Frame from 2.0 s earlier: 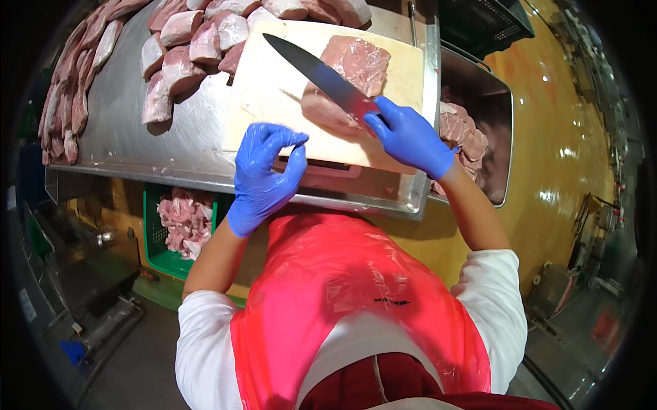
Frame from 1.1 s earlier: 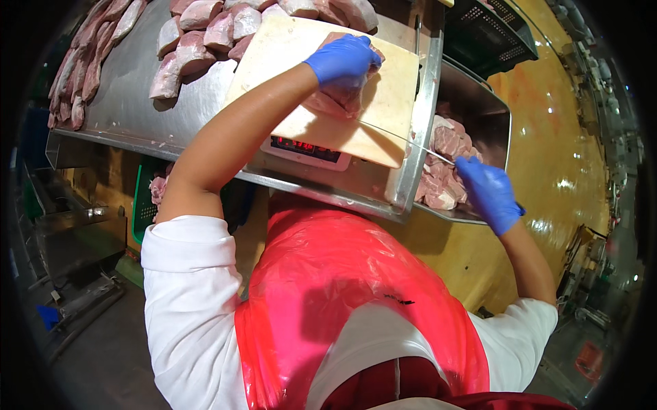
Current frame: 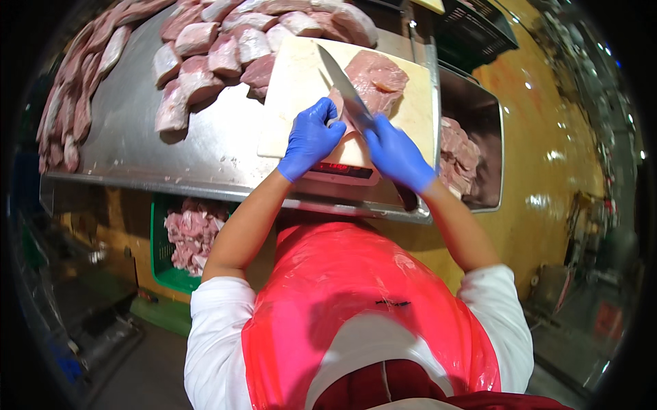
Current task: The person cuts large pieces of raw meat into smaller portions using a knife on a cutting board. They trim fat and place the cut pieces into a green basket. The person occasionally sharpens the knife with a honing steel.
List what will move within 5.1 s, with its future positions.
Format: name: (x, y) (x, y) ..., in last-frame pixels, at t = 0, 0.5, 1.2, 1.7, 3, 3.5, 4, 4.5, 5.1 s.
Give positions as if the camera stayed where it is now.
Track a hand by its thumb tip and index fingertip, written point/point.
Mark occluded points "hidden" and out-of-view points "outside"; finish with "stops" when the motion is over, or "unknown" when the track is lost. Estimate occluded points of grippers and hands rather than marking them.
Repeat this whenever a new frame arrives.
large black-handled knife: (357, 109) (436, 170) (347, 95) (400, 143) (325, 92) (383, 185) (381, 74) (399, 121) (335, 98)
pink pork chunk: (370, 87) (368, 94) (359, 89) (356, 88) (360, 88) (360, 88) (349, 94) stops
thick pork slice: hidden (338, 118) (302, 87) (300, 85) (305, 90) (239, 41) hidden hidden hidden
left hand: (337, 120)/(327, 118) (323, 121)/(313, 120) (323, 125)/(320, 110) (321, 120)/(317, 103) (300, 107)/(305, 86) (227, 60)/(226, 51) (246, 147)/(234, 128) (318, 132)/(326, 117) (314, 116)/(310, 110)
right hand: (365, 127)/(372, 122) (466, 196)/(466, 188) (362, 123)/(365, 119) (413, 185)/(417, 178) (334, 124)/(342, 111) (402, 223)/(408, 219) (381, 73)/(373, 76) (398, 148)/(395, 148) (350, 119)/(347, 82)

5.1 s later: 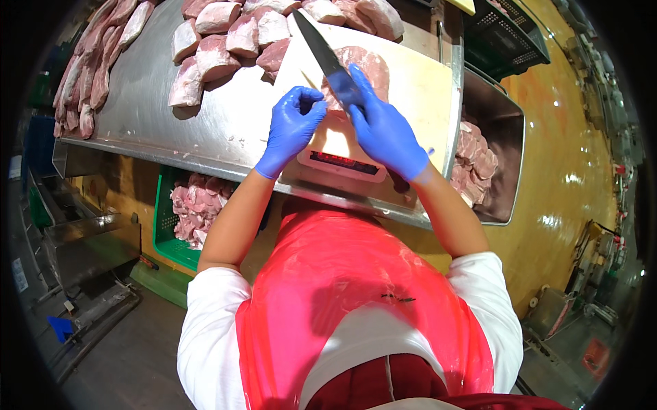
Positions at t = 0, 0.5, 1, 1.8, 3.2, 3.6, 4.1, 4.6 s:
large black-handled knife: (344, 88) (419, 93) (339, 82) (417, 167) (396, 116) (367, 145) (434, 63) (423, 110)
pink pork chunk: (361, 77) (361, 77) (361, 77) (361, 77) (361, 77) (361, 77) (457, 98) hidden
thin meat strip: hidden hidden (322, 100) (227, 138) hidden hidden hidden hidden
left hand: (324, 105)/(320, 98) (339, 121)/(333, 105) (315, 105)/(308, 102) (214, 149)/(207, 147) (332, 123)/(330, 113) (313, 140)/(308, 137) (210, 135)/(192, 119) (179, 82)/(192, 75)
right hand: (357, 112)/(359, 73) (429, 127)/(432, 88) (352, 105)/(356, 64) (454, 195)/(438, 169) (411, 172)/(413, 127) (390, 185)/(374, 139) (428, 69)/(447, 54) (421, 127)/(435, 101)

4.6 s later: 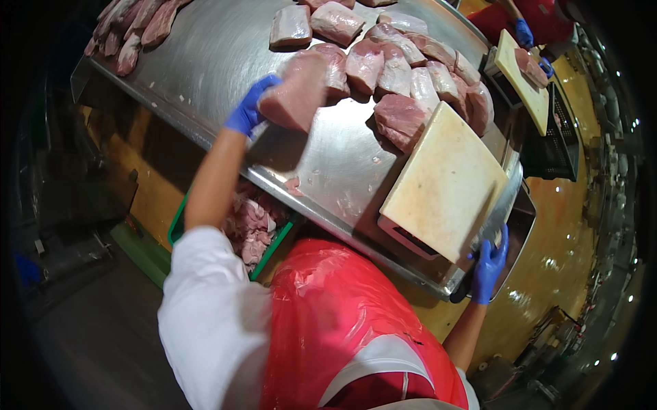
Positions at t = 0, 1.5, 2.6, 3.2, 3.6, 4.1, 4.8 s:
large black-handled knife: (493, 225) (457, 221) (495, 188) (460, 199) (467, 267) (453, 206) (454, 179)
long pork chunk with white fat side: (295, 92) (479, 204) (463, 190) (480, 203) stops
left hand: (285, 79)/(300, 79) (429, 199)/(422, 197) (379, 171)/(376, 147) (439, 213)/(442, 210) (443, 203)/(439, 189) (429, 200)/(428, 199) (421, 194)/(422, 197)
right hand: (486, 239)/(503, 221) (459, 259)/(475, 227) (495, 200)/(496, 188) (456, 234)/(474, 205) (467, 297)/(480, 273) (446, 245)/(464, 216) (441, 225)/(460, 189)

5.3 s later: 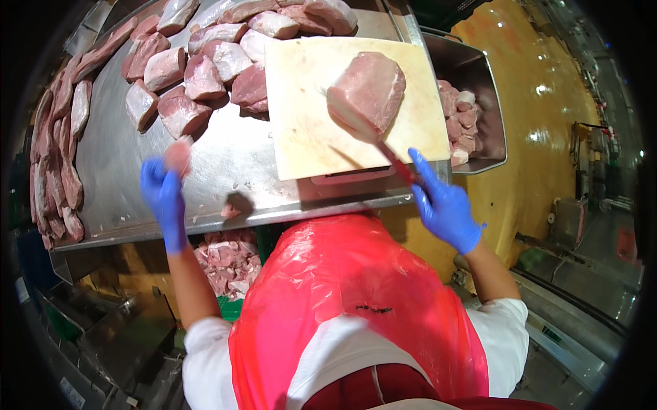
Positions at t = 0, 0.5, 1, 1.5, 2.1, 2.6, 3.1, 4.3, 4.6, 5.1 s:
large black-handled knife: (398, 167) (449, 112) (405, 60) (356, 96) (450, 72) (345, 99) (427, 143) (396, 81) (405, 90) (417, 153)
long pork chunk with white fat side: (366, 95) (363, 84) (370, 95) (368, 82) (387, 89) (382, 91) (382, 91) (362, 98) (367, 85) (376, 82)
left hand: (178, 171)/(173, 183) (378, 117)/(383, 104) (349, 116)/(318, 102) (353, 129)/(353, 120) (389, 135)/(392, 121) (353, 151)/(355, 143) (331, 132)/(331, 110) (271, 139)/(256, 121) (337, 85)/(334, 73) (343, 116)/(340, 109)
right hand: (420, 186)/(413, 151) (445, 125)/(440, 125) (404, 79)/(399, 76) (392, 128)/(378, 91) (458, 109)/(461, 74) (384, 127)/(361, 88) (459, 169)/(446, 139) (396, 90)/(386, 87) (398, 113)/(391, 107) (444, 176)/(429, 145)

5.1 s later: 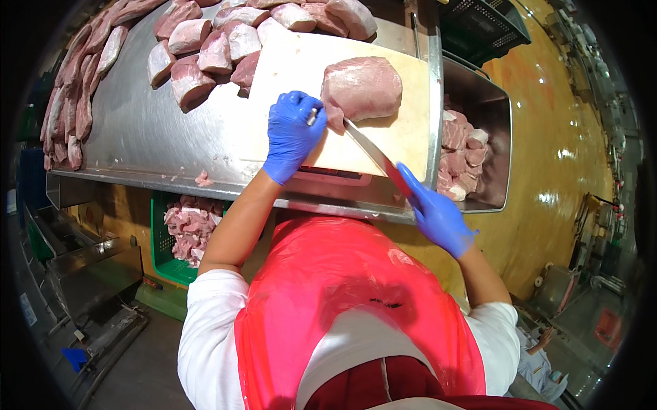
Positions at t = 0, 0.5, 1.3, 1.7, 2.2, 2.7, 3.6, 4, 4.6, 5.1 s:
large black-handled knife: (388, 167) (320, 87) (416, 170) (319, 60) (347, 34) (301, 61) (388, 88) (402, 82) (426, 133) (363, 92)
long pork chunk with white fat side: (361, 88) (361, 88) (361, 88) (368, 81) (444, 95) (444, 95) hidden hidden hidden hidden
dark red pork chunk: (245, 71) (245, 71) (245, 71) (245, 71) (246, 65) (234, 97) (249, 76) (349, 93) (343, 94) (330, 124)
left hand: (320, 113)/(317, 106) (318, 127)/(318, 116) (303, 55)/(305, 45) (184, 184)/(173, 181) (278, 71)/(272, 53) (238, 87)/(234, 77) (239, 95)/(246, 83) (309, 76)/(299, 52) (363, 107)/(372, 94) (327, 116)/(303, 86)
right hand: (413, 199)/(402, 162) (347, 141)/(338, 92) (422, 218)/(429, 179) (313, 64)/(317, 47) (357, 66)/(361, 26) (312, 100)/(320, 42) (391, 119)/(400, 79) (398, 96)/(414, 73) (418, 143)/(437, 121) (365, 96)/(376, 73)

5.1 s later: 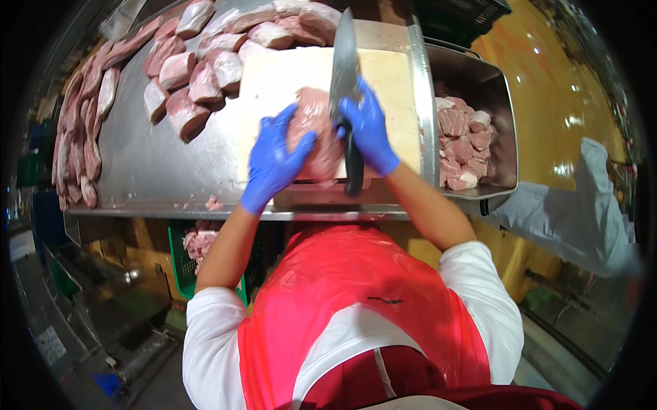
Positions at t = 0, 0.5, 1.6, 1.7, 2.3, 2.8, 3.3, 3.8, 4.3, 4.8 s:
large black-handled knife: (344, 97) (318, 95) (320, 97) (344, 120) (297, 104) (370, 135) (338, 140) (328, 91) (339, 89) (352, 96)
dark red pork chunk: (316, 135) (323, 92) (323, 92) (323, 92) (323, 92) (323, 92) (323, 92) (320, 103) (317, 111) (319, 119)
small meat trimming: hidden hidden hidden hidden hidden (288, 129) (299, 129) (192, 223) hidden hidden
left hand: (312, 128)/(286, 103) (298, 138)/(297, 127) (315, 126)/(315, 116) (310, 127)/(310, 118) (295, 130)/(290, 130) (289, 135)/(278, 119) (284, 130)/(281, 127) (200, 235)/(194, 227) (304, 70)/(318, 63) (267, 169)/(261, 158)
right hand: (345, 102)/(354, 77) (344, 128)/(337, 88) (357, 126)/(338, 91) (382, 149)/(363, 115) (321, 123)/(309, 84) (401, 169)/(382, 123) (385, 181)/(353, 142) (349, 109)/(335, 74) (341, 112)/(358, 76) (360, 114)/(359, 98)

